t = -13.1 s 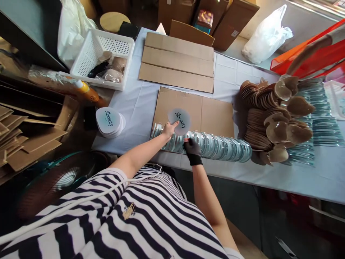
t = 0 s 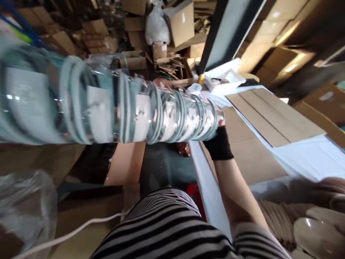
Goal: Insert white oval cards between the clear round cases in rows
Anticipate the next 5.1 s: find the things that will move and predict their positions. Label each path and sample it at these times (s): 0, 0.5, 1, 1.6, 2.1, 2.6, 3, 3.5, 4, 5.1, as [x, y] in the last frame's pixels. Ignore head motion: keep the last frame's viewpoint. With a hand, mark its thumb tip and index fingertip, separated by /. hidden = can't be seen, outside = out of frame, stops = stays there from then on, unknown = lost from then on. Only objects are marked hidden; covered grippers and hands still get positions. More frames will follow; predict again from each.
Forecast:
row of clear round cases: [137, 109] [213, 135] [226, 141] [226, 137] [225, 137] [230, 140] [229, 140] [229, 143] stops

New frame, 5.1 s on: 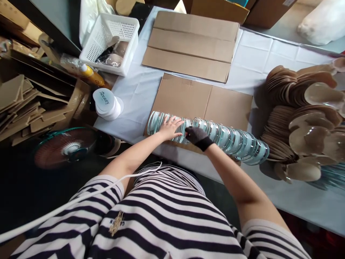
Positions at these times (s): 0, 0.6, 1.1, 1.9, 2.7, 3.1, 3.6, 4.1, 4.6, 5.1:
row of clear round cases: [206, 134] [201, 133] [194, 132] [193, 133] [192, 134] [193, 133] [190, 133] stops
left hand: [181, 134]/[184, 122] [181, 138]/[187, 126] [180, 136]/[185, 122] [182, 135]/[185, 123] [191, 138]/[195, 126] [193, 139]/[198, 125] [202, 143]/[206, 128] [204, 142]/[207, 128] [209, 148]/[214, 132] [210, 148]/[214, 134]
right hand: [186, 133]/[185, 133] [245, 128]/[256, 124] [214, 123]/[214, 120] unknown

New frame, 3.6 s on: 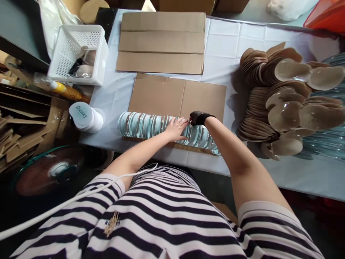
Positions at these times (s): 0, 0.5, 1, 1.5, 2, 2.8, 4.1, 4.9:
left hand: [188, 137]/[190, 122] [189, 137]/[191, 122] [195, 141]/[198, 125] [197, 141]/[199, 127] [197, 141]/[199, 128] [207, 144]/[210, 130] [222, 150]/[224, 134] [222, 150]/[222, 135]
right hand: [193, 125]/[190, 122] [192, 138]/[191, 138] [205, 129]/[203, 125] [202, 126]/[199, 125] [197, 153]/[194, 151] [215, 134]/[213, 133] [228, 135]/[224, 134] [226, 151]/[223, 151]

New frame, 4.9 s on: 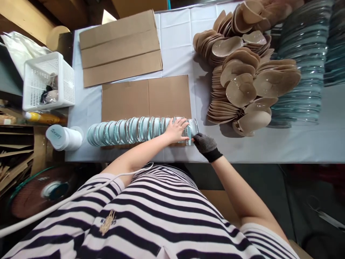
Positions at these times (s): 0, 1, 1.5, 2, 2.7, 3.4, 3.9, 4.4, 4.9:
row of clear round cases: [143, 130] [153, 127] stops
small bunch of white oval cards: hidden hidden [71, 130] [74, 134] [76, 148] [66, 153] [112, 140] [161, 127] [169, 115]
left hand: [189, 138]/[189, 124] [149, 130]/[147, 118] [70, 136]/[63, 133] [77, 140]/[68, 133] [74, 152]/[69, 143] [66, 151]/[76, 147] [107, 143]/[115, 140] [155, 134]/[161, 131] [165, 119]/[168, 116]
right hand: [193, 139]/[193, 139] [193, 129]/[201, 123] [73, 125]/[81, 122] [75, 131]/[79, 130] [80, 145]/[81, 144] [58, 150]/[69, 148] [115, 141]/[123, 139] [175, 128]/[175, 123] [203, 140]/[202, 140]

